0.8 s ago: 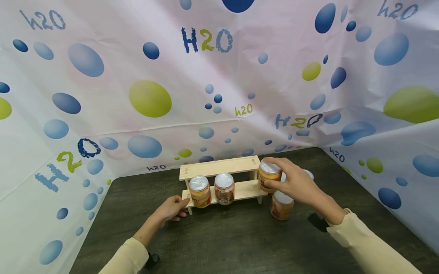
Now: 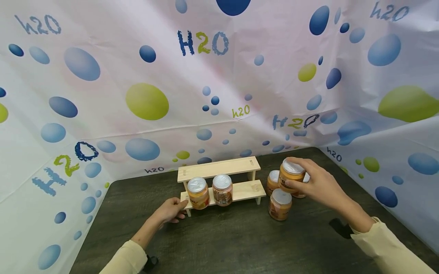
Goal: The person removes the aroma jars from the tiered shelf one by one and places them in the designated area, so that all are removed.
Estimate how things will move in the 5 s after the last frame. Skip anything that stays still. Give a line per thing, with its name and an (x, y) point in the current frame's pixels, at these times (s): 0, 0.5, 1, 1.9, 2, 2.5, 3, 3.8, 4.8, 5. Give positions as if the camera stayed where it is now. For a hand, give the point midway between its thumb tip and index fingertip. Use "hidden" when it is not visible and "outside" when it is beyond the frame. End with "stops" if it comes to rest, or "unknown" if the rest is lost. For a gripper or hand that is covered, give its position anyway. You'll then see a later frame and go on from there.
orange aroma jar with silver lid: (292, 176) (305, 181) (311, 192) (307, 203) stops
right hand: (287, 170) (301, 176) (307, 187) (302, 198) (303, 198) (303, 200) (305, 196) (278, 169) (219, 183) (216, 187)

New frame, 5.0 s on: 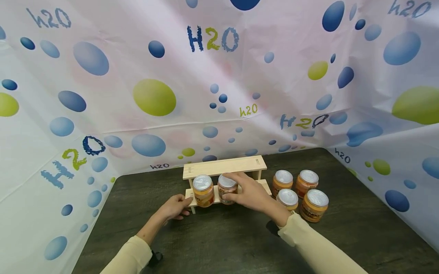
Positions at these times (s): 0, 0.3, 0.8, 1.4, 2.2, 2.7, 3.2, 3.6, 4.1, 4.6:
pinkish-brown aroma jar with silver lid: (228, 189) (228, 188) (228, 189) (227, 188) (228, 188) (229, 185) (229, 183) (232, 182) (239, 182) (249, 185)
right hand: (222, 186) (222, 187) (222, 187) (222, 187) (222, 186) (224, 182) (224, 181) (227, 181) (233, 180) (243, 182)

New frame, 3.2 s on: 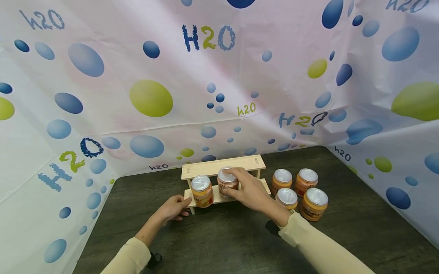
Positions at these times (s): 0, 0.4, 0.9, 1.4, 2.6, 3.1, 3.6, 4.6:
pinkish-brown aroma jar with silver lid: (228, 183) (231, 182) (237, 182) (248, 185) (275, 206) (288, 223) (291, 228) (290, 230)
right hand: (223, 181) (225, 181) (232, 180) (241, 182) (271, 205) (283, 223) (285, 227) (286, 231)

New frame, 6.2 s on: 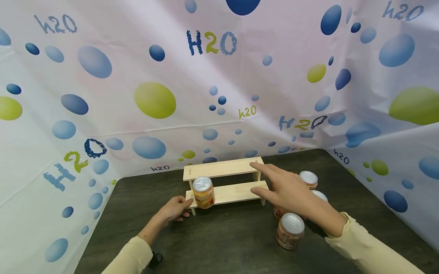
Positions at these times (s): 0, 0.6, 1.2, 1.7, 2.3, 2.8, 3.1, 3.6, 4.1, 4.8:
orange aroma jar with silver lid: (204, 193) (204, 193) (204, 193) (203, 192) (203, 191) (203, 192) (202, 192) (207, 187) (220, 182) (243, 180)
right hand: (251, 178) (219, 170) (199, 183) (198, 190) (197, 190) (197, 190) (197, 190) (202, 185) (214, 180) (237, 178)

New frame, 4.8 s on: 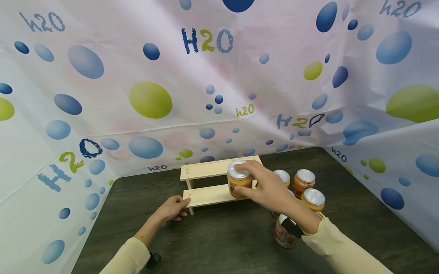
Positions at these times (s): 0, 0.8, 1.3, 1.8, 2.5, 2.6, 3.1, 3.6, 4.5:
orange aroma jar with silver lid: (240, 180) (274, 184) (296, 189) (318, 204) (322, 223) (322, 224) (319, 228) stops
right hand: (234, 179) (269, 183) (292, 189) (315, 204) (318, 222) (317, 222) (315, 226) stops

